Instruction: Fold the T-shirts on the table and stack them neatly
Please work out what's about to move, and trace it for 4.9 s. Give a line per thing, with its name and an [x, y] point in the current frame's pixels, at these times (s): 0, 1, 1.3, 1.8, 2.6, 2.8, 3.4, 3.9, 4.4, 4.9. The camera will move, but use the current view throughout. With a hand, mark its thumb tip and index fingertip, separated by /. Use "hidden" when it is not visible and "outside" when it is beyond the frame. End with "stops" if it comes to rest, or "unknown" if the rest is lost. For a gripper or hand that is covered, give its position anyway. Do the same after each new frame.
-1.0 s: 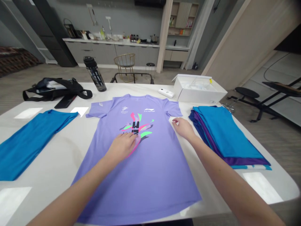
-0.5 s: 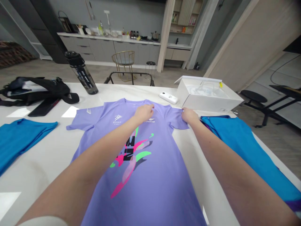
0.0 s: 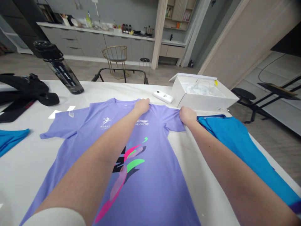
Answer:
lavender printed T-shirt: [129, 160] [123, 163] [125, 163] [125, 162] [119, 168] [118, 172] [108, 183] [105, 190] [101, 196] [95, 191]
right hand: [182, 110]/[182, 111] [120, 96]/[120, 99] [142, 107]/[139, 103] [145, 98]/[145, 98] [144, 157]/[145, 148] [156, 177]/[158, 166] outside/[179, 224] outside outside outside

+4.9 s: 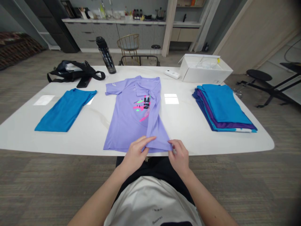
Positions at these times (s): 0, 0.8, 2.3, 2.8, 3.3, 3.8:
left hand: [147, 147]/[156, 138] [143, 149]/[147, 147] [141, 84]/[140, 84] [136, 78]/[135, 78] [134, 78]/[133, 76] [137, 83]/[137, 74]
right hand: [173, 148]/[167, 142] [168, 150]/[167, 147] [160, 80]/[159, 80] [155, 76]/[157, 77] [155, 73]/[157, 76] [150, 80]/[150, 81]

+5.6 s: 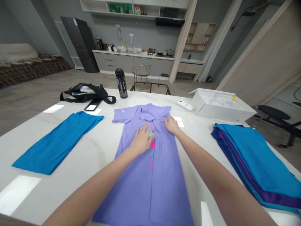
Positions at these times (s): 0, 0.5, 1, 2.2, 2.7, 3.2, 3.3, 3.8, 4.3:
lavender printed T-shirt: [147, 154] [149, 147] [148, 145] [148, 142] [148, 141] [153, 139] [153, 142] [154, 140] [156, 139]
left hand: [153, 136]/[151, 127] [144, 105]/[144, 103] [139, 106]/[138, 103] [125, 109]/[125, 105] [120, 104]/[118, 107] [160, 96]/[160, 98] [154, 105]/[156, 104] [146, 109]/[151, 108] [150, 98]/[148, 100]
right hand: [164, 118]/[167, 117] [168, 106]/[170, 110] [169, 104]/[170, 105] [148, 105]/[148, 104] [141, 102]/[140, 104] [163, 104]/[162, 105] [168, 106]/[167, 110] [162, 117]/[162, 114] [171, 106]/[169, 107]

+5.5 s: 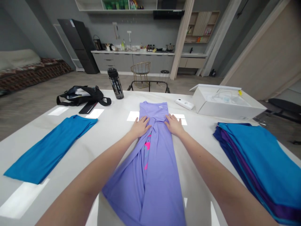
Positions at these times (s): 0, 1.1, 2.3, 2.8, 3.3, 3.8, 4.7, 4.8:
lavender printed T-shirt: [151, 151] [153, 160] [153, 167] [155, 171] [155, 170] [156, 164] [159, 177] [159, 178]
left hand: [150, 126]/[149, 119] [123, 184]/[121, 182] outside outside [149, 220]/[154, 211] [159, 207]/[159, 184] [153, 155]/[159, 145] [156, 156]/[158, 146]
right hand: [165, 122]/[166, 116] [144, 180]/[143, 169] outside outside [169, 216]/[162, 211] outside/[162, 204] [160, 154]/[160, 146] [159, 154]/[159, 148]

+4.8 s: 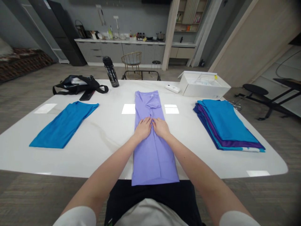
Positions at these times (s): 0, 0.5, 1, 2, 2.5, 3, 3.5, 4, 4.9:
lavender printed T-shirt: [153, 133] [152, 131] [152, 131] [152, 131] [152, 131] [152, 131] [151, 128] [150, 118] [149, 109]
left hand: [151, 124]/[152, 118] [150, 122]/[153, 115] [152, 119]/[154, 113] [147, 172]/[152, 165] [127, 175]/[136, 173] [131, 178]/[138, 180] [136, 152]/[140, 150] [139, 114]/[140, 114] [137, 91]/[137, 91]
right hand: [153, 121]/[153, 120] [152, 122]/[152, 117] [154, 122]/[153, 119] [155, 167]/[151, 162] [181, 170]/[177, 169] [180, 174]/[174, 176] [174, 150]/[169, 149] [162, 116]/[162, 116] [158, 91]/[158, 92]

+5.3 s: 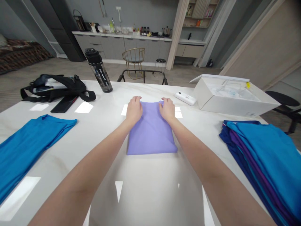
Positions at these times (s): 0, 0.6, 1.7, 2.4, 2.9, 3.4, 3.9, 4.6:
left hand: [140, 103]/[142, 98] [149, 111]/[148, 105] [147, 144]/[146, 131] [143, 163]/[140, 147] [147, 152]/[143, 138] [146, 128]/[142, 120] [149, 118]/[146, 111] [148, 110]/[142, 104]
right hand: [160, 103]/[161, 99] [150, 109]/[150, 104] [155, 139]/[155, 127] [163, 158]/[168, 143] [165, 152]/[168, 139] [156, 127]/[161, 120] [153, 119]/[156, 113] [154, 109]/[159, 104]

